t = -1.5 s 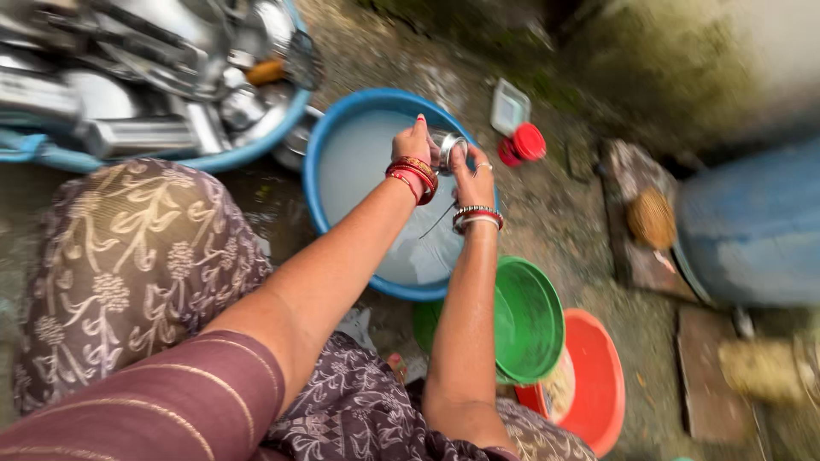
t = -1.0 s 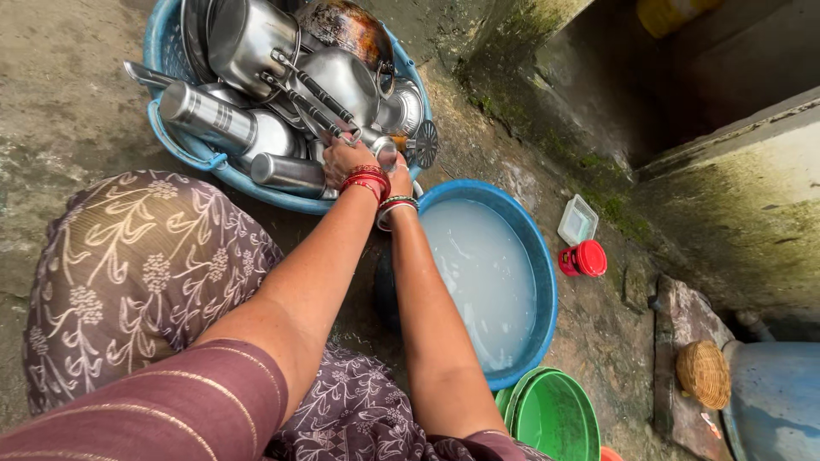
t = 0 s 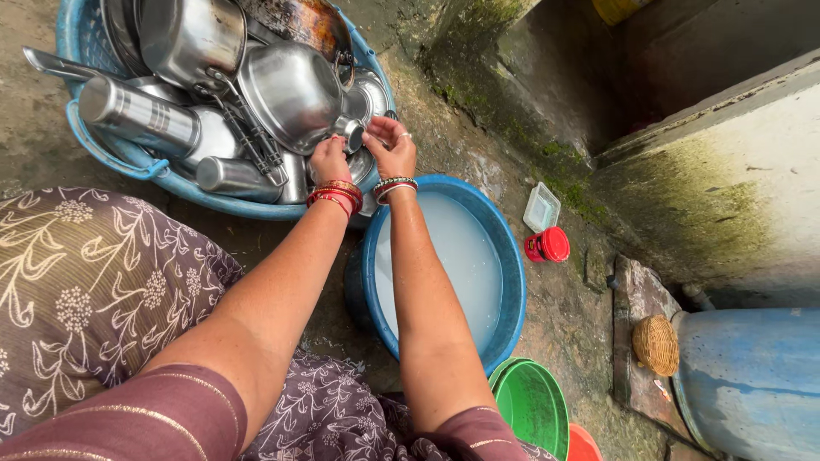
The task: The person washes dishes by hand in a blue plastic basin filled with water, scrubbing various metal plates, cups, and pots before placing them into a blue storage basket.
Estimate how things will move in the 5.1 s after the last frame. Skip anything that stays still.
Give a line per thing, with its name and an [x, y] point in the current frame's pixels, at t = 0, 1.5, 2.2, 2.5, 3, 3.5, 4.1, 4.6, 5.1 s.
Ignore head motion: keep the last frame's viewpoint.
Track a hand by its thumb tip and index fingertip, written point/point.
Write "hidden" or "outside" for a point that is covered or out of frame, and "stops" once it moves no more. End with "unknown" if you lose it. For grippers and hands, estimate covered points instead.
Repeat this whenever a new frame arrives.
left hand: [336, 136]/[342, 135] [402, 267]/[389, 259] [383, 274]/[377, 263] [379, 280]/[376, 267] [382, 293]/[391, 276] [456, 218]/[454, 225] [490, 209]/[480, 224] [485, 211]/[477, 225] [494, 216]/[486, 229]
right hand: [367, 135]/[375, 120] [365, 278]/[370, 269] [409, 308]/[420, 298] [389, 307]/[400, 293] [387, 316]/[393, 295] [457, 250]/[481, 229] [469, 242]/[481, 218] [466, 246]/[483, 220] [493, 242]/[476, 231]

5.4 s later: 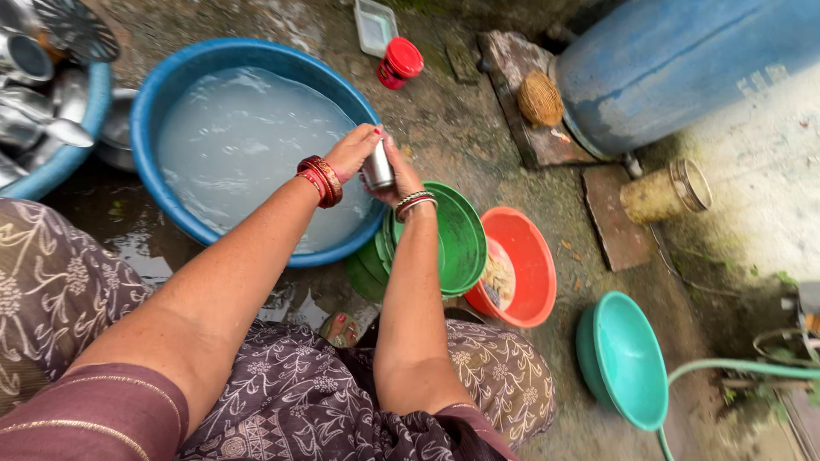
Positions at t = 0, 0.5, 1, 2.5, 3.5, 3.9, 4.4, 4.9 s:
steel tumbler: [377, 164] [398, 178] [416, 190] [7, 50] hidden hidden hidden hidden
left hand: [380, 132]/[385, 139] [416, 173]/[418, 189] [410, 163]/[406, 162] [23, 61]/[25, 52] [245, 135]/[236, 138] [256, 189]/[238, 187] [259, 193]/[238, 187] [267, 160]/[244, 154]
right hand: [394, 138]/[376, 150] [380, 251]/[390, 234] [437, 180]/[412, 187] [51, 93]/[57, 42] [261, 137]/[272, 124] [305, 209]/[318, 204] [307, 208]/[318, 200] [331, 149]/[341, 132]

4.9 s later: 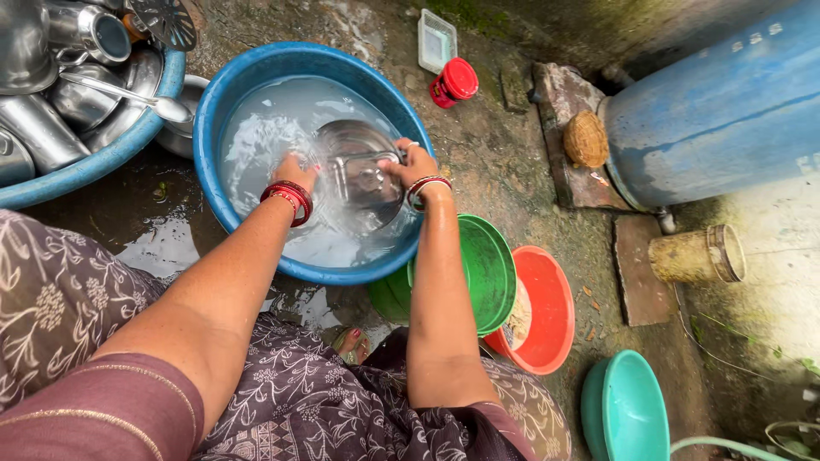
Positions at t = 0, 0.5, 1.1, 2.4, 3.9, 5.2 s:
rectangular steel lid: hidden hidden hidden [344, 91] [371, 98] [393, 136]
left hand: [318, 169]/[296, 159] [324, 161]/[300, 140] [321, 171]/[294, 172] [310, 76]/[348, 86] [335, 63]/[365, 73] [385, 130]/[400, 132]
right hand: [382, 169]/[393, 153] [374, 185]/[404, 164] [349, 187]/[366, 185] [301, 98]/[334, 92] [337, 109]/[345, 73] [428, 100]/[450, 96]

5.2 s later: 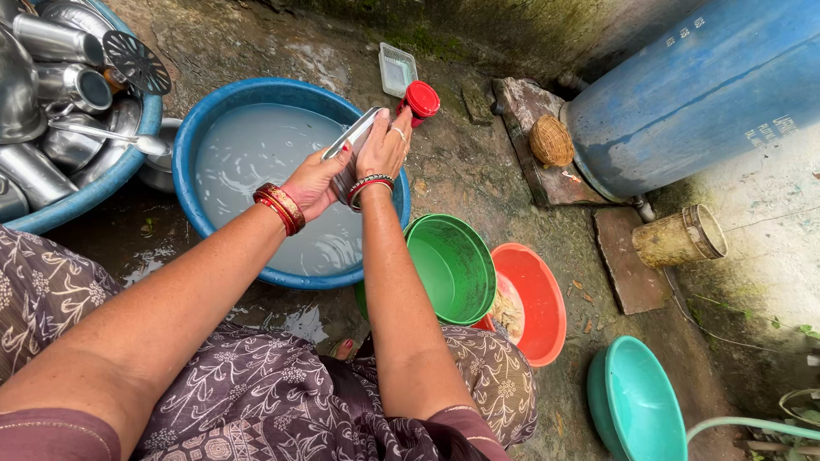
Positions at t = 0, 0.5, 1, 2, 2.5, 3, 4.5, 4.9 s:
rectangular steel lid: [355, 151] [354, 128] [447, 216] [423, 255] [404, 151] [54, 133] outside outside
left hand: [343, 145]/[360, 146] [330, 124]/[355, 134] [408, 200]/[402, 209] [410, 204]/[411, 224] [355, 154]/[361, 166] [89, 159]/[24, 171] outside outside
right hand: [383, 114]/[406, 109] [358, 142]/[382, 142] [475, 203]/[478, 198] [440, 245]/[444, 246] [433, 142]/[441, 131] [102, 108]/[85, 77] outside [61, 44]/[42, 36]

